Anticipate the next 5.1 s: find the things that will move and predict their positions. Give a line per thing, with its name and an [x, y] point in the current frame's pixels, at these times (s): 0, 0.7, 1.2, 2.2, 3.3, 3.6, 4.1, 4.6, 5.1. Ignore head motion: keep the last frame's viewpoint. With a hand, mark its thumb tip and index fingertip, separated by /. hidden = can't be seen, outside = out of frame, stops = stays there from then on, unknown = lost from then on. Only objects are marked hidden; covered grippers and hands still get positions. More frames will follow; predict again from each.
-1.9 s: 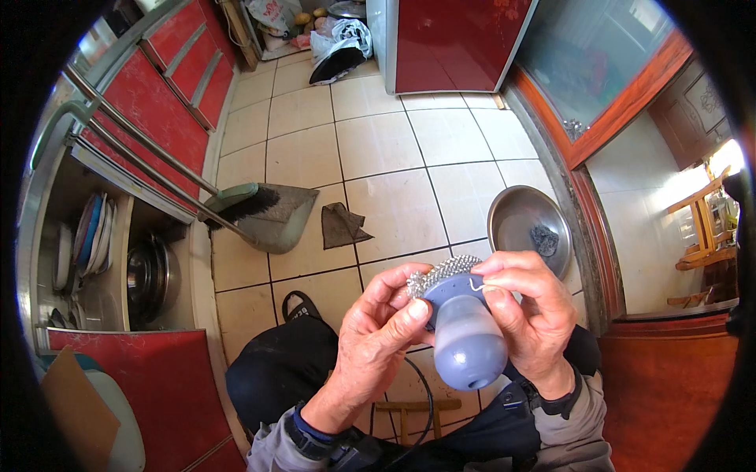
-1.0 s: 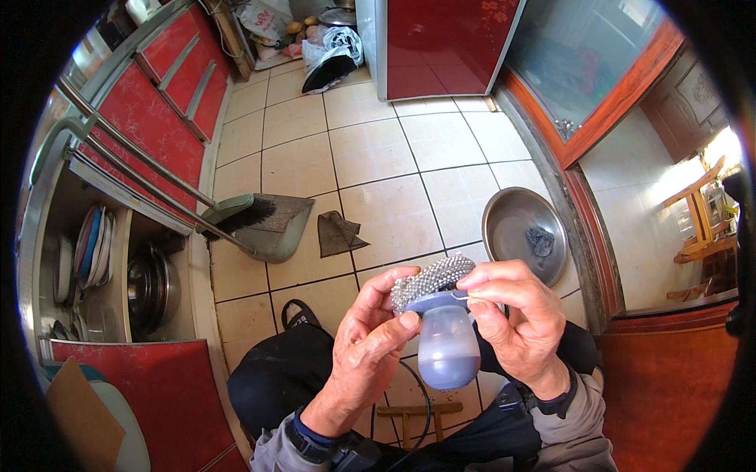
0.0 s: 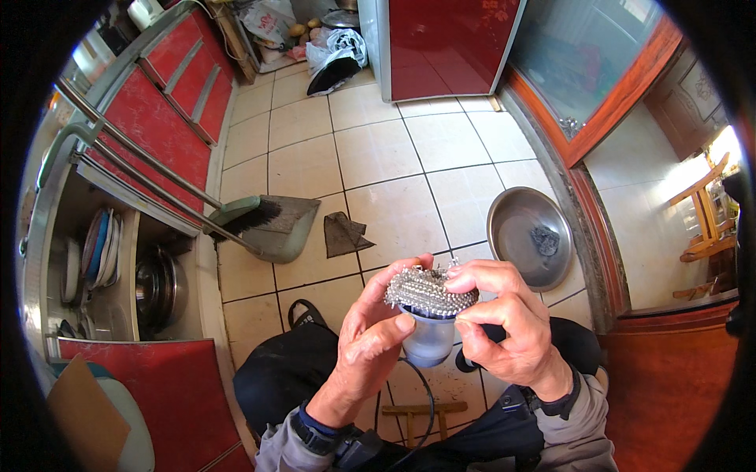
purple soap-dispensing scrubber handle: [429, 335] [429, 330] [411, 325] [425, 302] [435, 303] [434, 304] [431, 312] [430, 323] [433, 322]
steel wool scouring pad: [430, 290] [437, 287] [448, 300] [425, 300] [439, 300] [432, 301] [429, 305] [431, 315] [431, 315]
thin metal wire: [454, 317] [457, 317] [486, 317] hidden [465, 316] [451, 315] [447, 318] [452, 331] [453, 329]
left hand: [411, 317]/[415, 258] [437, 320]/[419, 254] [447, 337]/[425, 265] [416, 325]/[426, 298] [419, 325]/[437, 305] [416, 323]/[433, 301] [435, 326]/[417, 304] [433, 331]/[419, 320] [414, 334]/[431, 321]
right hand: [460, 319]/[469, 313] [464, 319]/[469, 309] [491, 316]/[499, 314] [458, 347]/[477, 348] [471, 333]/[482, 311] [457, 326]/[464, 312] [457, 330]/[463, 317] [461, 347]/[465, 342] [462, 340]/[469, 329]

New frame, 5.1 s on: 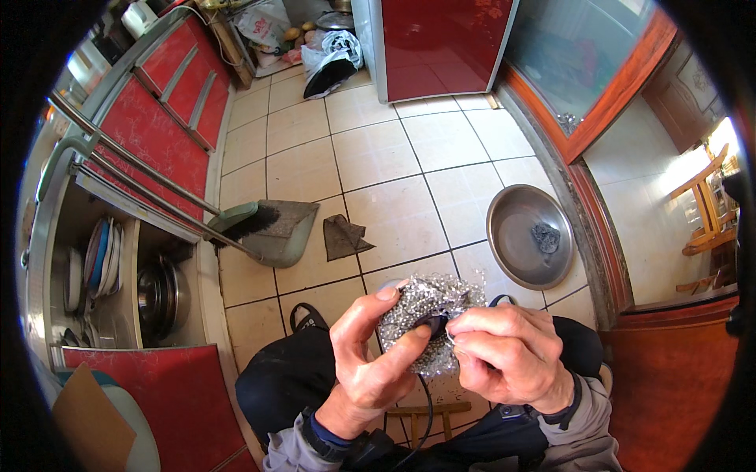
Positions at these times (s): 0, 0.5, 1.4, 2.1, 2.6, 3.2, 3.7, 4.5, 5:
purple soap-dispensing scrubber handle: [430, 326] [436, 320] [427, 347] [432, 362] [429, 368] [428, 367] [430, 365] [433, 351] [431, 336]
steel wool scouring pad: [428, 319] [431, 312] [429, 316] [438, 314] [437, 316] [440, 314] [439, 320] [439, 311] [441, 298]
left hand: [412, 337]/[427, 325] [433, 340]/[447, 328] [437, 348]/[431, 309] [440, 344]/[438, 298] [428, 328]/[447, 307] [424, 324]/[444, 303] [430, 337]/[442, 313] [439, 348]/[423, 272] [433, 331]/[412, 266]
right hand: [459, 343]/[464, 333] [462, 337]/[466, 324] [464, 337]/[453, 307] [458, 321]/[453, 299] [453, 322]/[448, 300] [471, 315]/[459, 294] [468, 329]/[460, 297] [455, 354]/[452, 291] [451, 337]/[454, 284]

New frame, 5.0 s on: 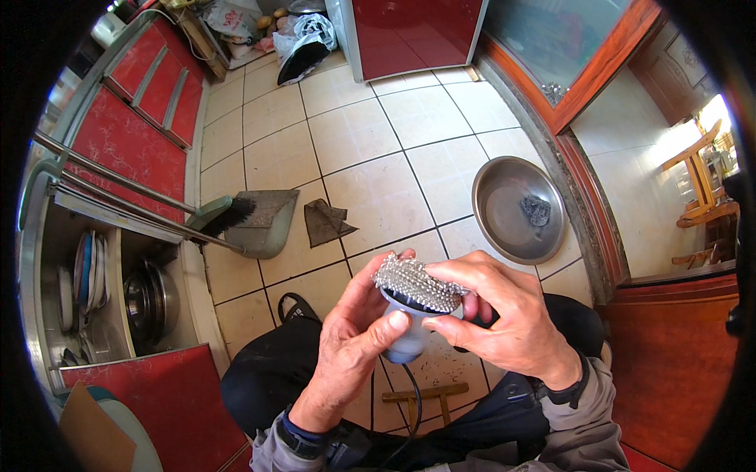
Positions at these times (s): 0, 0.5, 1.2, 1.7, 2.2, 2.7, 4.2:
purple soap-dispensing scrubber handle: [409, 327] [413, 322] [410, 332] [411, 329] [391, 341] [398, 337] [449, 358]
steel wool scouring pad: [417, 284] [431, 290] [442, 301] [445, 295] [433, 309] [445, 316] [498, 357]
left hand: [409, 322]/[386, 250] [425, 344]/[392, 259] [403, 351]/[390, 271] [416, 376]/[400, 268] [401, 375]/[391, 271] [389, 375]/[396, 268] [425, 406]/[464, 282]
right hand: [431, 326]/[429, 269] [458, 315]/[445, 271] [483, 318]/[457, 274] [488, 312]/[463, 271] [474, 334]/[456, 272] [491, 353]/[479, 279] [526, 390]/[534, 346]

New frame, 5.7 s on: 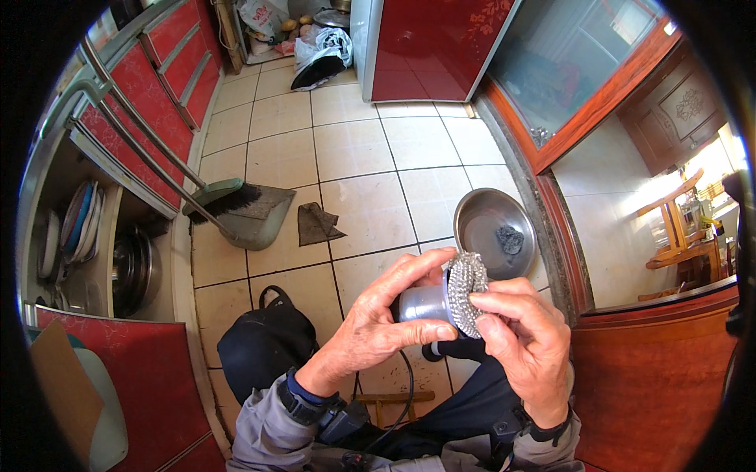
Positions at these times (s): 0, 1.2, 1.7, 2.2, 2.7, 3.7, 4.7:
purple soap-dispensing scrubber handle: [425, 304] [420, 316] [405, 319] [409, 324] [410, 329] [428, 329] [427, 327]
steel wool scouring pad: [467, 293] [455, 297] [449, 298] [449, 308] [443, 312] [456, 324] [456, 324]
thin metal wire: hidden hidden [496, 293] [501, 300] [506, 321] [501, 295] hidden
left hand: [454, 340]/[454, 256] [447, 348]/[448, 288] [443, 351]/[432, 289] [441, 351]/[430, 296] [430, 340]/[435, 306] [439, 360]/[440, 313] [434, 354]/[442, 311]
right hand: [476, 323]/[477, 298] [469, 328]/[474, 296] [493, 316]/[498, 275] [518, 302]/[517, 285] [493, 334]/[509, 303] [513, 269]/[508, 260] [487, 339]/[496, 314]

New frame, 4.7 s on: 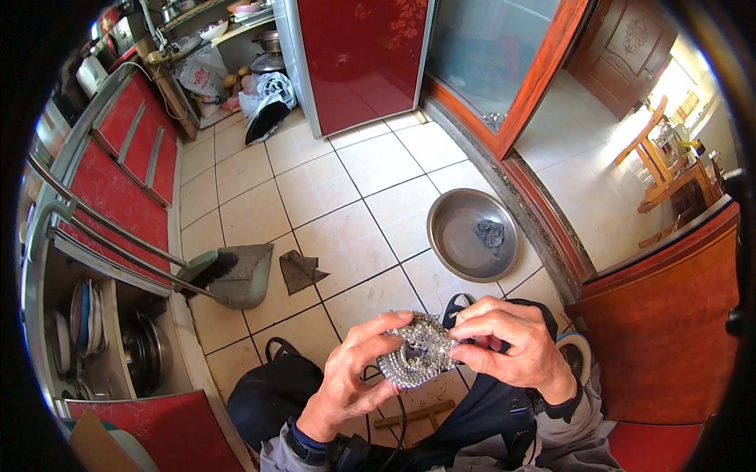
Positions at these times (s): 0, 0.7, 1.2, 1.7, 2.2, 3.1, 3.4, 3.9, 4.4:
purple soap-dispensing scrubber handle: [396, 358] [394, 373] [397, 364] [389, 358] [374, 350] [368, 352] [357, 347] [350, 346] [351, 352]
steel wool scouring pad: [421, 349] [426, 359] [426, 348] [381, 323] [356, 308] [379, 307] [366, 298] [358, 295] [356, 307]
thin metal wire: hidden [435, 307] [458, 316] [457, 318] [416, 303] [412, 315] [409, 320] [414, 312] [411, 329]
left hand: [411, 378]/[402, 341] [415, 386]/[417, 345] [411, 377]/[415, 337] [395, 370]/[343, 288] [363, 352]/[336, 279] [354, 326]/[384, 288] [326, 315]/[380, 287] [316, 308]/[372, 280] [308, 311]/[368, 282]
right hand: [453, 357]/[455, 333] [446, 347]/[437, 330] [461, 336]/[467, 304] [493, 290]/[481, 290] [441, 306]/[431, 291] [413, 327]/[391, 271] [415, 332]/[411, 298] [427, 330]/[436, 325] [462, 348]/[476, 342]

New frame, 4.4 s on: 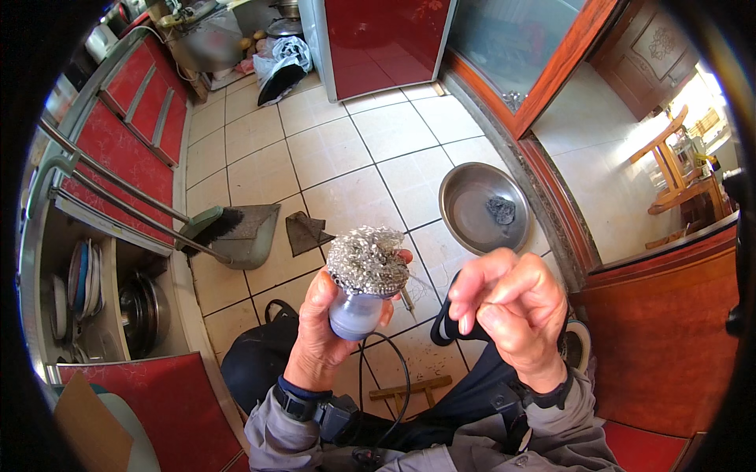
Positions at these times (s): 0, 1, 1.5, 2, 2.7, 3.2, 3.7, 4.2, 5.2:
purple soap-dispensing scrubber handle: [358, 310] [343, 300] [345, 298] [350, 300] [371, 323] [368, 320] [425, 275] [410, 275] [400, 267]
steel wool scouring pad: [367, 262] [347, 253] [353, 248] [359, 254] [394, 286] [405, 308] [422, 274] [410, 274] [402, 265]
thin metal wire: [428, 287] [409, 310] [406, 314] [395, 310] [463, 274] hidden hidden hidden hidden
left hand: [316, 262]/[381, 238] [292, 259]/[343, 229] [298, 249]/[349, 229] [301, 254]/[346, 231] [372, 311]/[369, 238] [400, 367]/[388, 270] [412, 326]/[393, 246] [396, 288]/[382, 241] [385, 281]/[383, 259]
right hand: [479, 312]/[496, 306] [441, 350]/[431, 325] [426, 342]/[428, 330] [408, 338]/[410, 329] [492, 282]/[488, 252] [435, 345]/[424, 326] [435, 309]/[424, 298] [425, 306]/[418, 292] [423, 292]/[435, 252]

